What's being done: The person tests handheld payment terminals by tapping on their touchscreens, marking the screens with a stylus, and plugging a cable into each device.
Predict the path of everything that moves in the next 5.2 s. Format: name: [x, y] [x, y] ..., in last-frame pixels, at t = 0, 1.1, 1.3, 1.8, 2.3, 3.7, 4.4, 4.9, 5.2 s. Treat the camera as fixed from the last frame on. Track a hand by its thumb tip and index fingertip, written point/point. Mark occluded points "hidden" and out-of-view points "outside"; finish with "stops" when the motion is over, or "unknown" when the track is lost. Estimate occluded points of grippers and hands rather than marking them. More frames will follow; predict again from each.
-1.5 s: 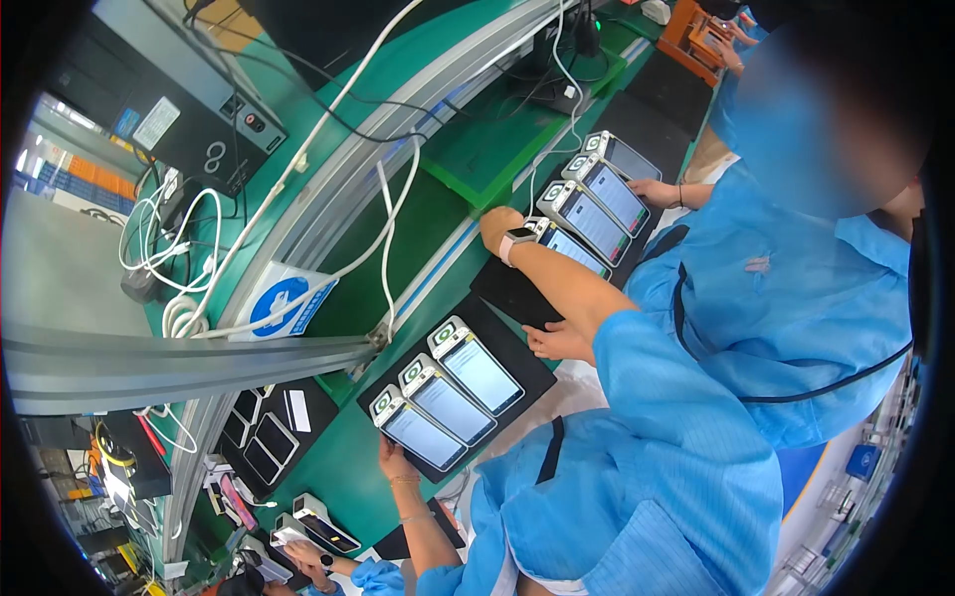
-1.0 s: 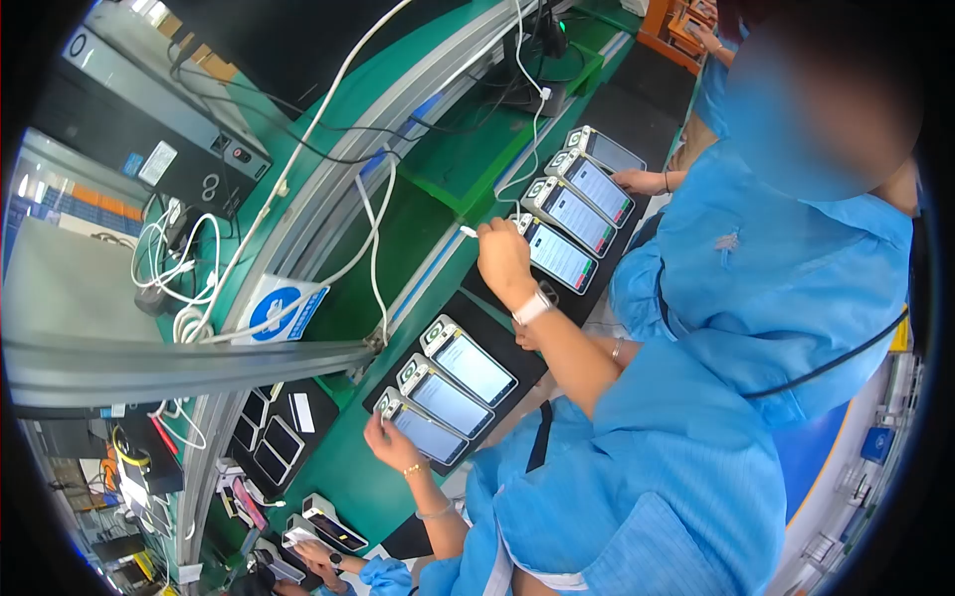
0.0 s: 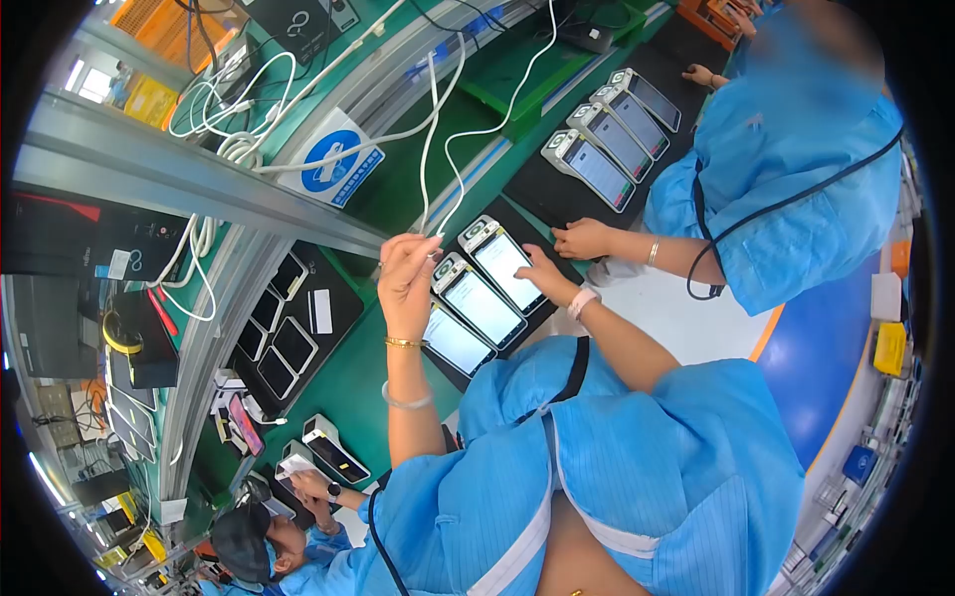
white handheld payment terminal: [503, 264] [526, 261] [520, 259] [499, 260] [498, 267] [623, 30] [550, 213] [575, 190] [583, 181]
white USB cable: [495, 128] [543, 152] [528, 150] [510, 160] [504, 163] [589, 15] [553, 72] [578, 83] [582, 83]
left hand: [434, 260]/[439, 240] [502, 270]/[504, 272] [496, 276]/[499, 279] [477, 290]/[478, 292] [480, 298]/[481, 298] [582, 74]/[599, 57] [409, 346]/[400, 342] [475, 295]/[467, 291] [528, 236]/[517, 218]
right hand: [515, 275]/[522, 248] [526, 303]/[553, 246] [519, 306]/[551, 243] [510, 309]/[543, 241] [509, 320]/[544, 250] [640, 33]/[623, 23] [545, 244]/[562, 212] [570, 232]/[592, 186] [588, 226]/[613, 169]

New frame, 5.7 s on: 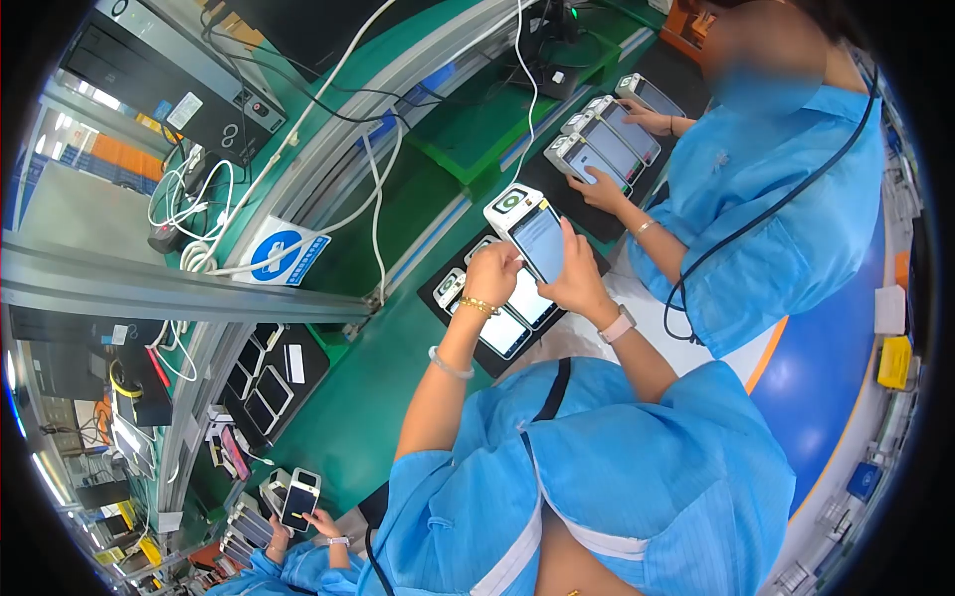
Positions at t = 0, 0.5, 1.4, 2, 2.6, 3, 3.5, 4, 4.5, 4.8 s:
white handheld payment terminal: [533, 235] [545, 226] [557, 235] stops
white handheld payment terminal: [524, 298] [524, 298] [504, 279] [476, 286] [512, 199] [590, 61] [589, 53] [545, 146] [493, 248] [495, 260]
white USB cable: [531, 134] [445, 155] [466, 190] [519, 145] [534, 85] [485, 89] [500, 72] [517, 77] [544, 125] [532, 129]
left hand: [519, 265]/[514, 262] [337, 286]/[332, 277] [398, 309]/[397, 301] [475, 291]/[477, 291] [481, 277]/[475, 261] [470, 164]/[473, 148] [501, 145]/[510, 130] [451, 200]/[456, 191] [472, 296]/[468, 297] [474, 305]/[474, 306]
right hand: [540, 286]/[567, 220] [555, 266]/[569, 217] [525, 308]/[538, 251] [505, 318]/[539, 243] [517, 255]/[552, 190] [601, 75]/[585, 76] [596, 59]/[581, 55] [518, 209]/[566, 163] [507, 306]/[535, 232] [512, 317]/[539, 241]

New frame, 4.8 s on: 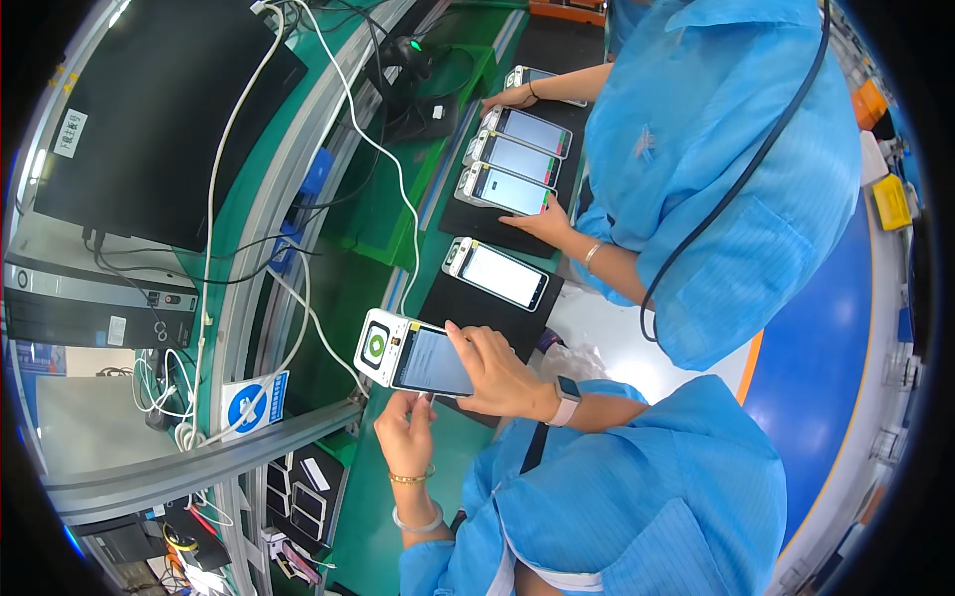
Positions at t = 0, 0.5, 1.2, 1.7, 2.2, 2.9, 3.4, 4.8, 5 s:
white handheld payment terminal: [419, 358] [475, 331] [473, 323] stops
white handheld payment terminal: [459, 377] [459, 377] [459, 377] [459, 377] [459, 377] [459, 377] [451, 375] [446, 370] [441, 369]
white USB cable: [410, 204] [376, 231] [396, 225] [420, 209] [405, 208] [402, 213] [383, 250] [387, 283] [371, 281]
left hand: [421, 401]/[423, 400] [308, 449]/[302, 437] [330, 434]/[327, 425] [335, 410]/[330, 399] [342, 403]/[337, 394] [344, 419]/[341, 409] [355, 445]/[343, 428] [415, 435]/[415, 436] [414, 434]/[415, 434]
right hand: [464, 394]/[453, 324] [500, 369]/[501, 307] [517, 219]/[531, 204] [533, 239]/[548, 217] [535, 237]/[545, 213] [519, 227]/[526, 212] [480, 378]/[468, 345] [449, 441]/[447, 371] [448, 441]/[444, 375]

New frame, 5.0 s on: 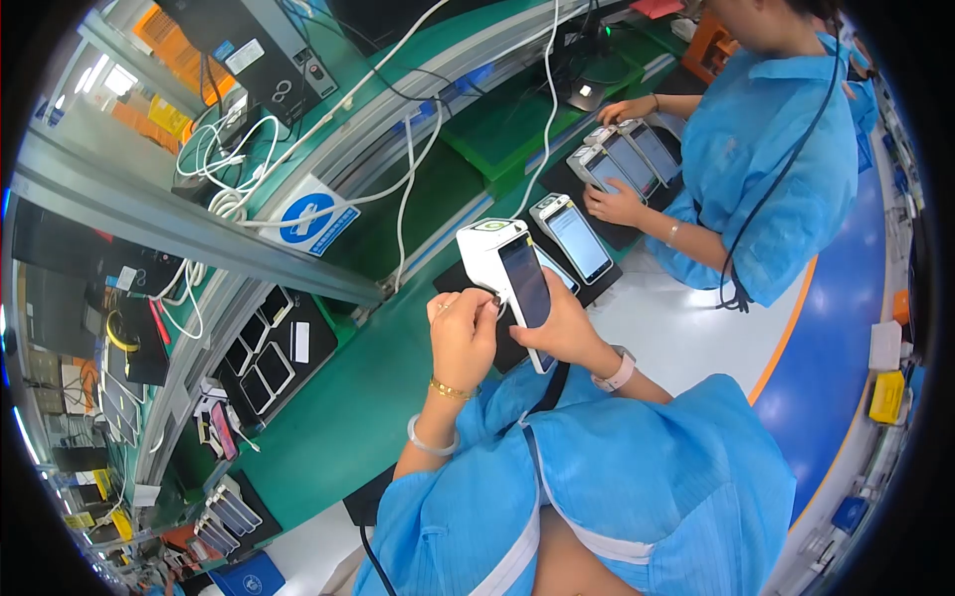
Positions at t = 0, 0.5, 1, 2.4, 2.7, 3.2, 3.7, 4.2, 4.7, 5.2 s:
white handheld payment terminal: [513, 279] [519, 266] [516, 267] [610, 127] [609, 91] [603, 88] [601, 88] [603, 88] [609, 88] [541, 183]
white USB cable: [543, 149] [559, 148] [567, 147] [550, 103] [561, 106] [570, 103] [561, 73] [564, 76] [562, 74] [636, 66]
left hand: [493, 305]/[492, 306] [500, 307]/[498, 313] [502, 312]/[501, 315] [508, 191]/[515, 179] [541, 156]/[552, 143] [533, 167]/[544, 159] [517, 198]/[529, 190] [520, 213]/[533, 205] [521, 220]/[532, 209] [528, 237]/[526, 224]
right hand: [512, 332]/[533, 272] [526, 324]/[564, 249] [528, 329]/[564, 250] [612, 129]/[598, 135] [627, 87]/[609, 83] [621, 82]/[603, 74] [619, 80]/[598, 72] [623, 80]/[604, 73] [631, 83]/[615, 75] [544, 232]/[600, 177]

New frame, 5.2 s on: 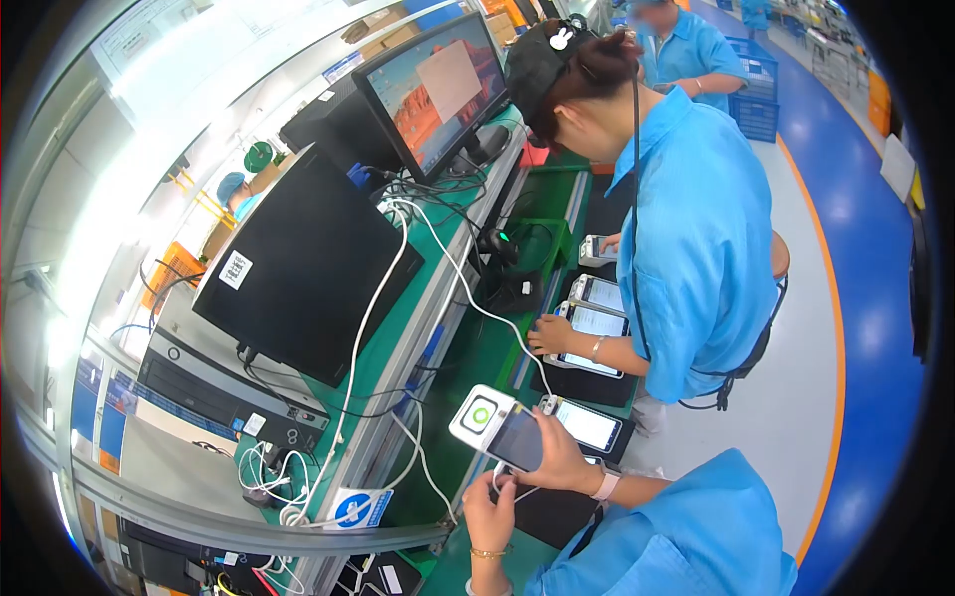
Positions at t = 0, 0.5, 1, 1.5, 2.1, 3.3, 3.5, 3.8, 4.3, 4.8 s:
white handheld payment terminal: [501, 431] [507, 492] [561, 500] [517, 503] [526, 504] stops
white USB cable: [504, 320] [530, 336] [454, 396] [490, 405] stops
black foam mat: [560, 504] [560, 504] [560, 504] [560, 504] [560, 504] [560, 504] [560, 504] [560, 504] [509, 501] [526, 477]
left hand: [501, 484]/[497, 474] [502, 531]/[504, 529] [452, 561]/[452, 557] [517, 553]/[509, 539] [570, 535]/[570, 527] [537, 545]/[534, 534] [545, 544]/[543, 534] [534, 554]/[529, 542] [538, 541]/[529, 536] [539, 530]/[529, 532]
right hand: [517, 469]/[539, 408] [533, 527]/[536, 474] [572, 525]/[573, 482] [535, 523]/[534, 493] [614, 491]/[596, 472] [615, 473]/[592, 455] [605, 506]/[574, 499] [598, 516]/[563, 511] [626, 471]/[618, 465] [625, 463]/[616, 457]

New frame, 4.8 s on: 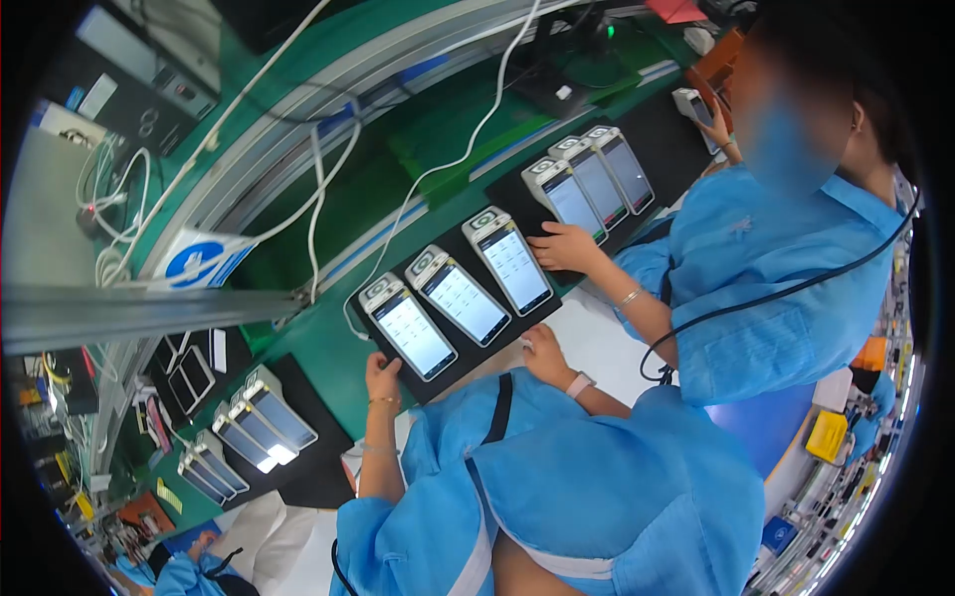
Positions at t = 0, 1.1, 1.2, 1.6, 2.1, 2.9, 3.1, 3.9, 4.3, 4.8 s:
black foam mat: [291, 438] [291, 438] [291, 438] [281, 429] [321, 399] [304, 420] stops
white handheld payment terminal: [243, 440] [243, 440] [243, 440] [246, 438] [285, 409] [284, 420] stops
white handheld payment terminal: [263, 429] [263, 429] [263, 429] [261, 429] [303, 398] [289, 414] stops
white handheld payment terminal: [281, 413] [281, 413] [281, 413] [276, 411] [324, 376] [307, 395] stops
left hand: [400, 361]/[389, 358] [312, 467]/[308, 459] [296, 478]/[292, 471] [258, 472]/[249, 465] [288, 451]/[276, 440] [277, 430]/[272, 412] [311, 447]/[277, 429] [278, 430]/[261, 421] [262, 411]/[261, 399] [262, 421]/[260, 405]
right hand: [528, 349]/[524, 335] [368, 409]/[363, 403] [343, 415]/[342, 407] [316, 411]/[327, 406] [377, 364]/[392, 370] [353, 427]/[342, 414] [357, 448]/[337, 435] [344, 444]/[317, 430] [296, 430]/[278, 406] [305, 410]/[293, 379]

